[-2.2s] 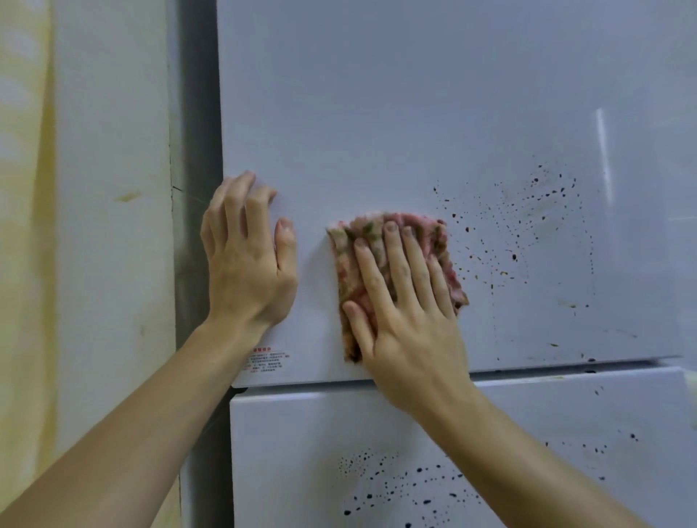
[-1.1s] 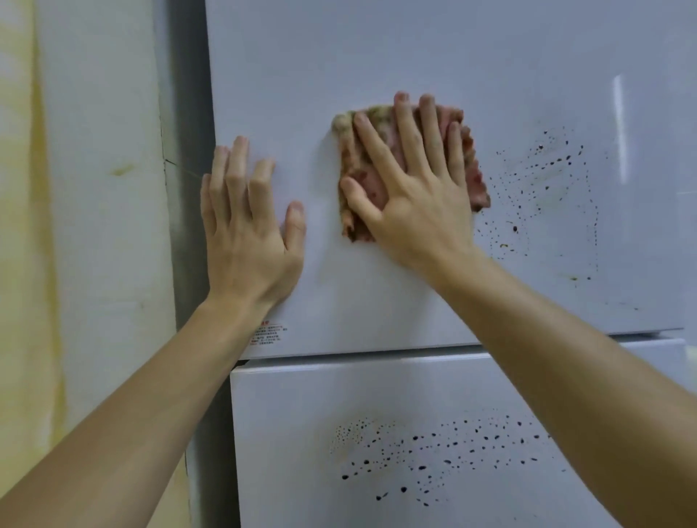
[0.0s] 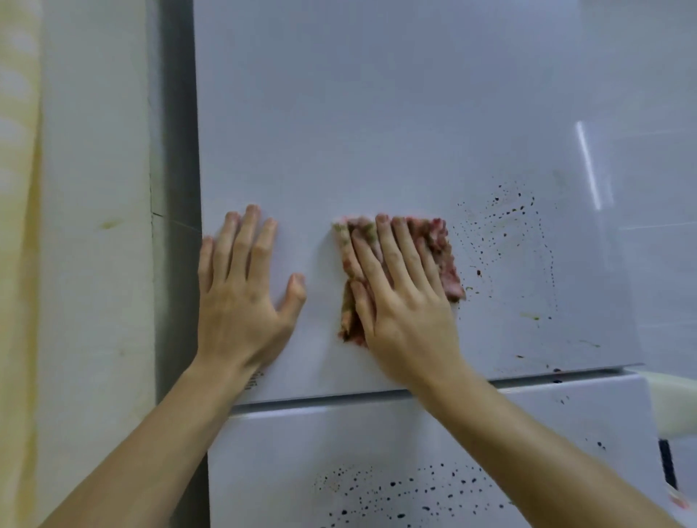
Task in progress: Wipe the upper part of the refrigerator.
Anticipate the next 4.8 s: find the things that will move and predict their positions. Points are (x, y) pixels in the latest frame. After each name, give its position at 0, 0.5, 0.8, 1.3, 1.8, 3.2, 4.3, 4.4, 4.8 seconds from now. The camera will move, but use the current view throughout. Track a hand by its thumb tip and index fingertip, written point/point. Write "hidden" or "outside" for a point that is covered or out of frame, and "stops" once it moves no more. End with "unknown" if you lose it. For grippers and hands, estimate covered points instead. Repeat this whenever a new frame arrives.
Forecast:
pink floral cleaning cloth: (397, 274) (430, 204) (451, 267) (458, 205) (498, 311) (569, 240) (605, 338) (596, 305) (597, 287)
left hand: (293, 272)/(268, 215) (333, 278)/(309, 219) (339, 278)/(320, 219) (357, 276)/(321, 221) (387, 279)/(364, 225) (410, 268)/(381, 221) stops
right hand: (365, 278)/(370, 233) (382, 206)/(393, 154) (432, 259)/(434, 215) (413, 209)/(424, 156) (448, 320)/(471, 257) (550, 240)/(568, 194) (595, 337)/(624, 288) (576, 301)/(599, 253) (582, 280)/(612, 231)

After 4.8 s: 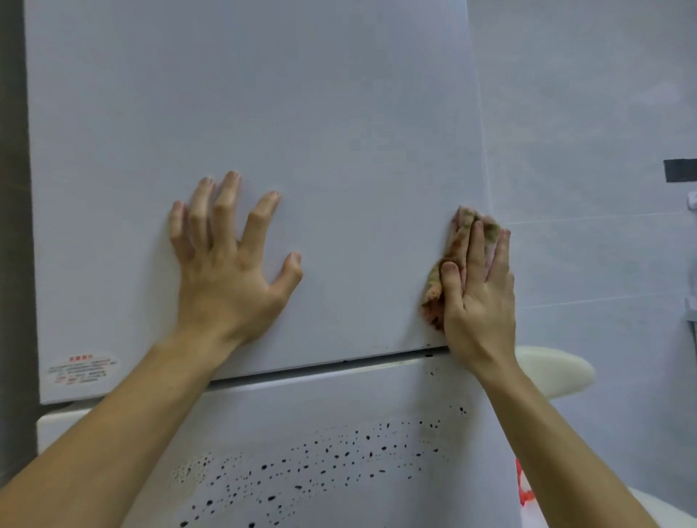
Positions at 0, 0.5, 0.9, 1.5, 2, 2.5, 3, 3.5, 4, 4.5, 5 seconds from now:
pink floral cleaning cloth: (466, 267) (310, 331) (317, 333) (258, 333) (462, 289) (160, 320) (424, 302) (238, 265) (280, 293) (372, 270) (262, 308)
left hand: (289, 250)/(264, 194) (190, 273)/(189, 216) (130, 300)/(118, 240) (113, 331)/(97, 273) (125, 324)/(101, 272) (76, 329)/(74, 274) (94, 319)/(84, 266) outside outside outside outside
right hand: (453, 260)/(480, 215) (276, 331)/(307, 279) (290, 336)/(305, 281) (214, 340)/(233, 284) (439, 283)/(474, 248) (107, 332)/(119, 273) (389, 302)/(415, 255) (200, 264)/(223, 210) (235, 299)/(240, 246) (344, 257)/(379, 218) (218, 320)/(222, 264)

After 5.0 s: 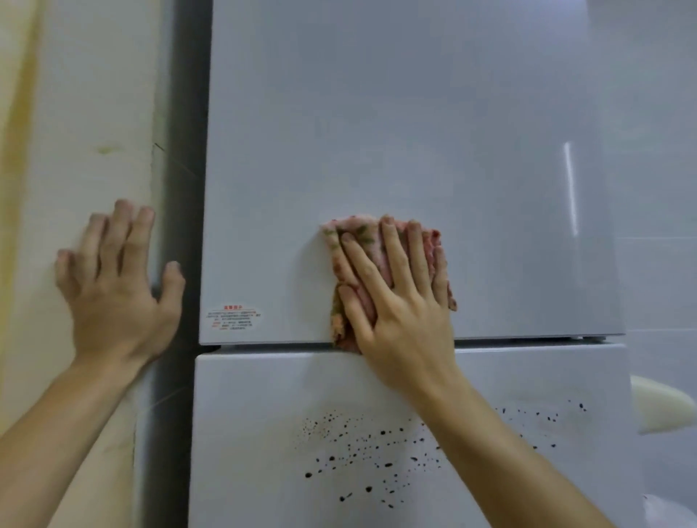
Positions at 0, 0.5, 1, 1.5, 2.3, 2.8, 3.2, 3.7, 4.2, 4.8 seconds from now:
pink floral cleaning cloth: (388, 279) (447, 251) (457, 254) (300, 219) (484, 272) (305, 364) (566, 376) (333, 374) (387, 378) outside
left hand: (169, 264)/(140, 208) (171, 263)/(139, 208) (200, 265)/(182, 210) (252, 286)/(233, 228) (244, 286)/(232, 227) (219, 332)/(217, 276) (296, 340)/(288, 286) (263, 339)/(265, 285) (187, 365)/(181, 308) (142, 387)/(124, 329)
right hand: (347, 287)/(355, 236) (415, 240)/(448, 201) (418, 255)/(436, 209) (259, 226)/(267, 174) (455, 267)/(490, 227) (292, 372)/(276, 344) (568, 362)/(551, 338) (305, 364)/(294, 344) (372, 361)/(368, 335) outside/(203, 503)

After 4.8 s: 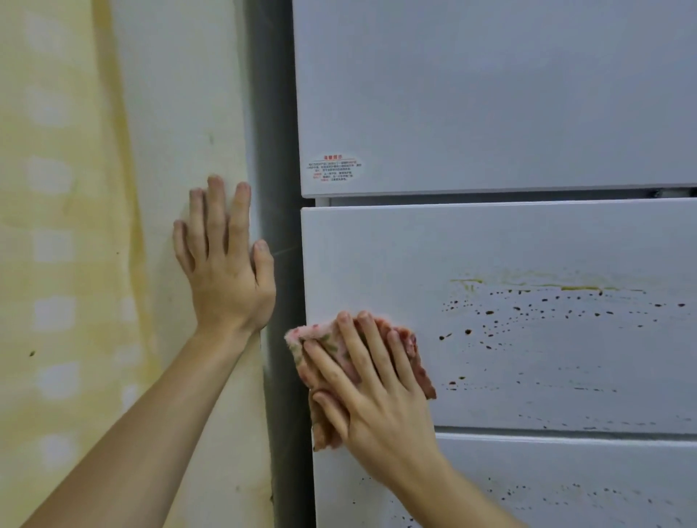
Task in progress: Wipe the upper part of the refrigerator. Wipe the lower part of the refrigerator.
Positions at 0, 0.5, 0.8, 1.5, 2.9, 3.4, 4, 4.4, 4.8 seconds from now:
pink floral cleaning cloth: (357, 376) (340, 272) (355, 381) (342, 336) (409, 263) (414, 321) (409, 294) (417, 321) (408, 352)
left hand: (254, 241)/(232, 185) (254, 243)/(232, 188) (252, 242)/(232, 187) (253, 243)/(231, 190) (315, 275)/(316, 222) (338, 297)/(337, 241) (368, 271)/(348, 261) (384, 242)/(379, 258) (374, 224)/(363, 226)
right hand: (325, 383)/(319, 333) (303, 273)/(311, 218) (319, 389)/(322, 338) (307, 355)/(298, 346) (375, 276)/(392, 224) (364, 337)/(385, 270) (358, 318)/(410, 235) (400, 325)/(439, 256) (498, 297)/(476, 316)

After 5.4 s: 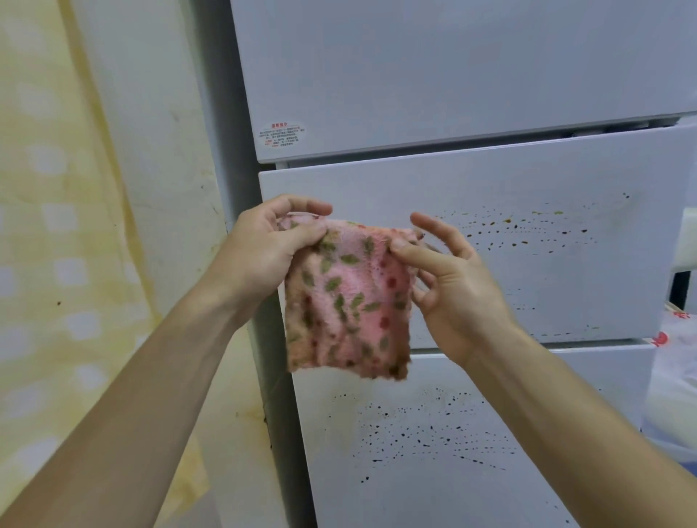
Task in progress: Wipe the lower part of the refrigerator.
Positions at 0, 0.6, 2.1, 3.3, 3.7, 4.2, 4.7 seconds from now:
pink floral cleaning cloth: (348, 296) (364, 283) (411, 202) (455, 300) (464, 251) (487, 331) (511, 202)
left hand: (322, 227)/(331, 213) (329, 243)/(313, 252) (317, 235)/(299, 194) (360, 244)/(342, 201) (370, 240)/(345, 198) (383, 243)/(350, 197) (382, 244)/(352, 195)
right hand: (391, 250)/(404, 216) (397, 232)/(392, 225) (377, 204)/(386, 152) (436, 304)/(444, 263) (427, 250)/(438, 200) (468, 332)/(474, 290) (471, 203)/(503, 149)

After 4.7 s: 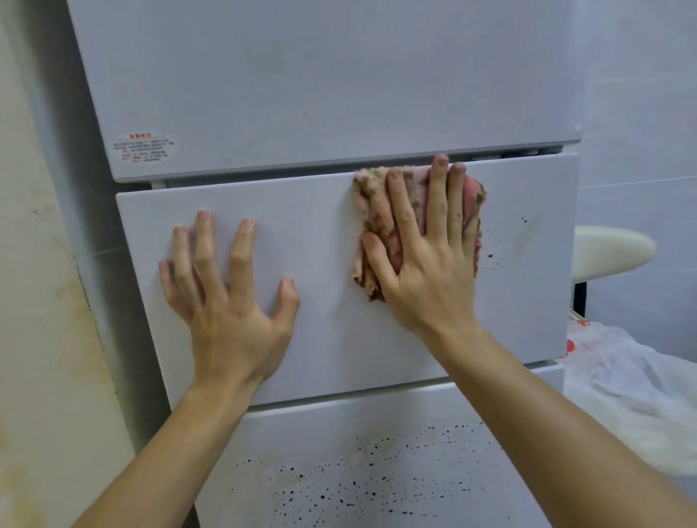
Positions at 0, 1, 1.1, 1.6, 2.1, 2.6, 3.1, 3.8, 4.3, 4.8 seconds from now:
pink floral cleaning cloth: (417, 226) (457, 253) (461, 278) (485, 272) (495, 291) (525, 222) (534, 329) (404, 375) (369, 406) (388, 460)
left hand: (281, 276)/(242, 220) (306, 282)/(271, 221) (325, 283)/(296, 219) (352, 287)/(333, 227) (352, 284)/(337, 227) (352, 285)/(338, 228) (352, 288)/(335, 229) (378, 374)/(409, 346) (324, 369)/(358, 357) (345, 393)/(335, 393)
right hand: (376, 228)/(405, 170) (436, 249)/(464, 204) (442, 270)/(465, 226) (436, 278)/(476, 214) (474, 281)/(494, 240) (488, 223)/(522, 169) (518, 318)/(544, 278) (388, 370)/(396, 304) (384, 488)/(386, 363) (410, 367)/(422, 397)

